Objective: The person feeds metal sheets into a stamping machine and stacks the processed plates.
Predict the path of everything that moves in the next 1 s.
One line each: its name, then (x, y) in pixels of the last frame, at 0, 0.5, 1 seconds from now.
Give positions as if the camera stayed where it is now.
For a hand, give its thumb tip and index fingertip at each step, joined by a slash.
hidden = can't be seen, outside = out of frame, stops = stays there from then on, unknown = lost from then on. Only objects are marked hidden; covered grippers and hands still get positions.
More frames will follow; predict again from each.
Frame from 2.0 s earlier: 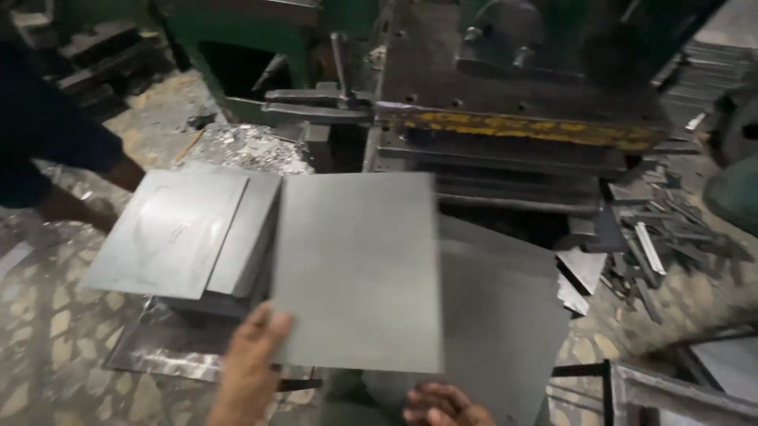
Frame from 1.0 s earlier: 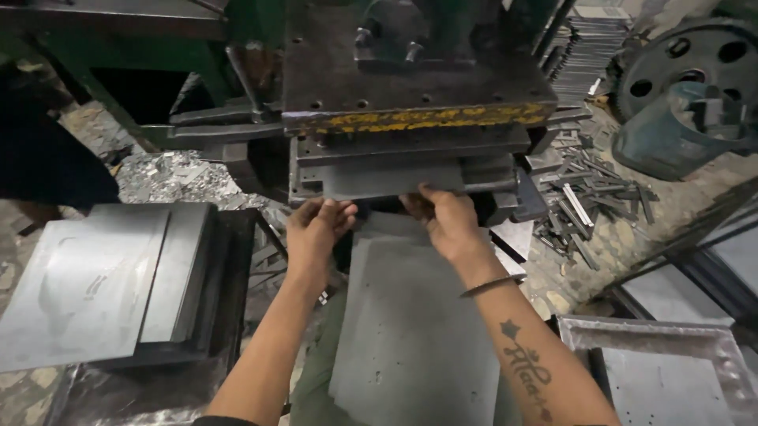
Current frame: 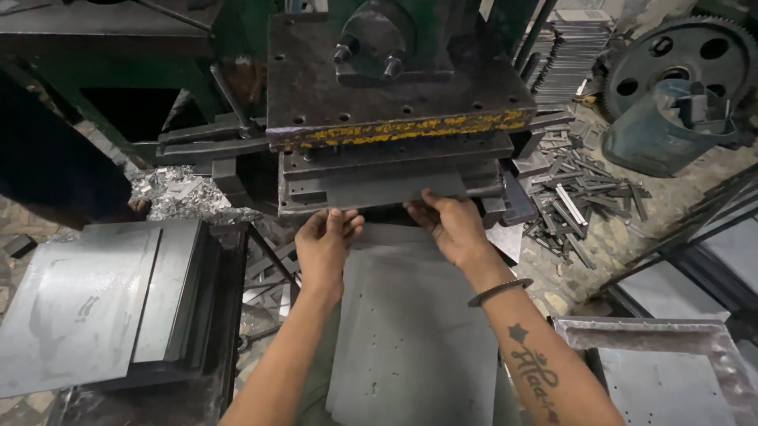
grey metal sheet: (394, 186) (397, 190) (402, 245)
left hand: (334, 210)/(344, 211) (335, 207)/(344, 206) (347, 310)/(355, 303)
right hand: (428, 191)/(422, 194) (429, 190)/(422, 194) (453, 297)/(441, 308)

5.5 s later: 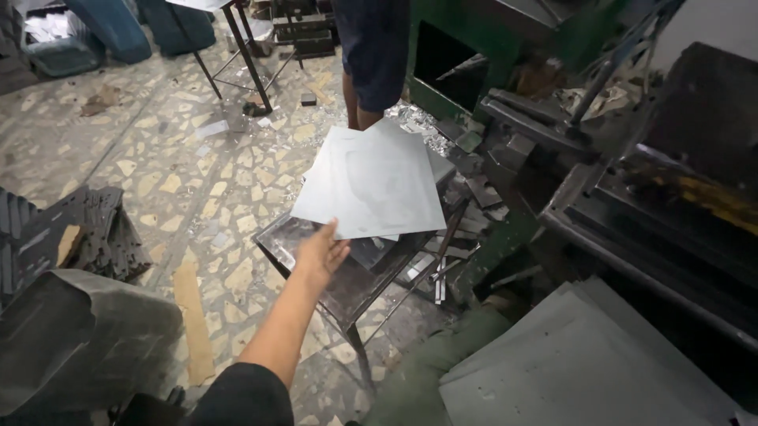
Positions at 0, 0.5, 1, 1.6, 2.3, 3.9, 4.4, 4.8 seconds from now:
grey metal sheet: (381, 183) (377, 245) (660, 370) (751, 311) outside outside outside outside
grey metal sheet: (315, 189) (315, 189) (315, 189) (315, 189) (315, 189) (315, 189) (368, 179) (331, 167)
left hand: (332, 223)/(337, 225) (307, 283)/(318, 282) (466, 334)/(476, 326) (603, 272)/(602, 275) (624, 256)/(622, 265) (503, 420)/(504, 420) (352, 205)/(328, 185) (291, 203)/(289, 186)

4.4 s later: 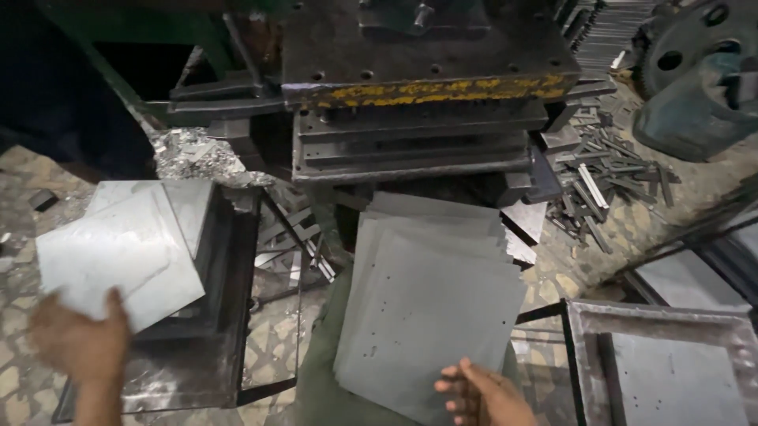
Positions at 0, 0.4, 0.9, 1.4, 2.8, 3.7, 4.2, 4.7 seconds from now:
grey metal sheet: (121, 260) (79, 278) (337, 258) (407, 170) (417, 155) (422, 151) (438, 302) (417, 308)
left hand: (119, 301)/(62, 310) (52, 356)/(33, 341) (247, 319)/(262, 307) (345, 200)/(348, 191) (361, 173)/(370, 185) (365, 165)/(369, 169) (361, 385)/(360, 366) (208, 232)/(166, 217)
right hand: (464, 363)/(450, 376) (446, 358)/(432, 372) (404, 374)/(397, 348) (451, 199)/(443, 201) (460, 167)/(454, 170) (458, 158)/(448, 162) unknown

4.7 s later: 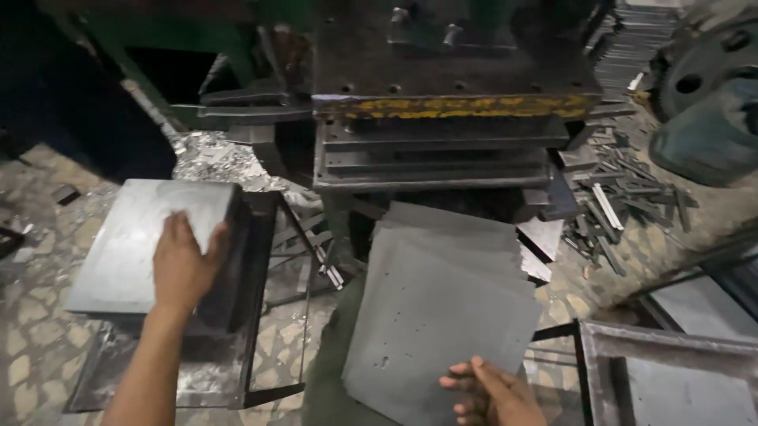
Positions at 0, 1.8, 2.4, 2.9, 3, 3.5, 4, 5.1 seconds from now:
grey metal sheet: (154, 245) (352, 264) (410, 159) (418, 159) (423, 162) (429, 160) (431, 164) (424, 303)
left hand: (223, 230)/(182, 213) (272, 300)/(288, 283) (342, 182)/(355, 184) (350, 176)/(360, 176) (355, 178)/(365, 179) (361, 175)/(373, 178) (361, 172)/(372, 177) (234, 243)/(183, 220)

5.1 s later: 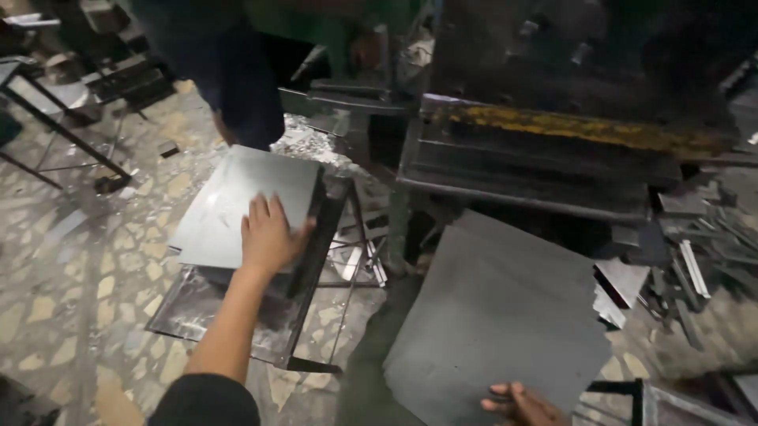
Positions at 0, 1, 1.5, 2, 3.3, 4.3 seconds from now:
grey metal sheet: (249, 207) (239, 224) (233, 219) (207, 260) (523, 176) (533, 180)
left hand: (310, 221)/(271, 192) (175, 280)/(178, 282) (155, 284)/(168, 283) (110, 310)/(135, 295) (444, 182)/(452, 187) (451, 184)/(456, 193)
right hand: (517, 389)/(501, 393) (491, 371)/(476, 382) unknown

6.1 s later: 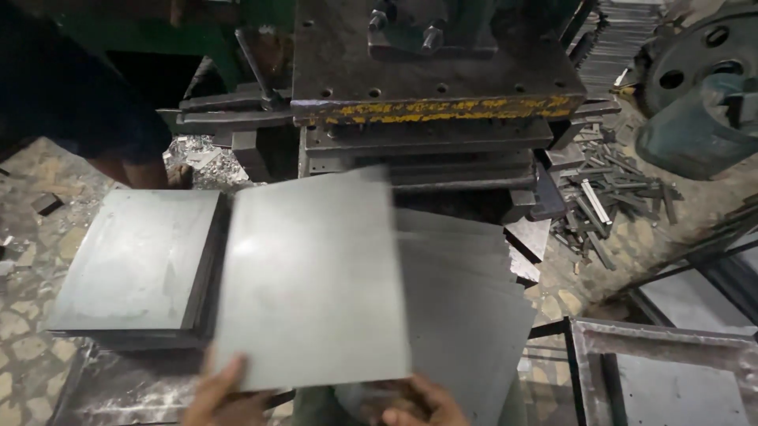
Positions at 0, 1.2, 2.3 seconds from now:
grey metal sheet: (310, 282) (419, 172) (428, 173)
left hand: (265, 380)/(261, 348) (354, 190)/(366, 193) (357, 196)/(371, 199)
right hand: (393, 401)/(387, 372) (444, 182)/(435, 186) (449, 186)/(439, 191)

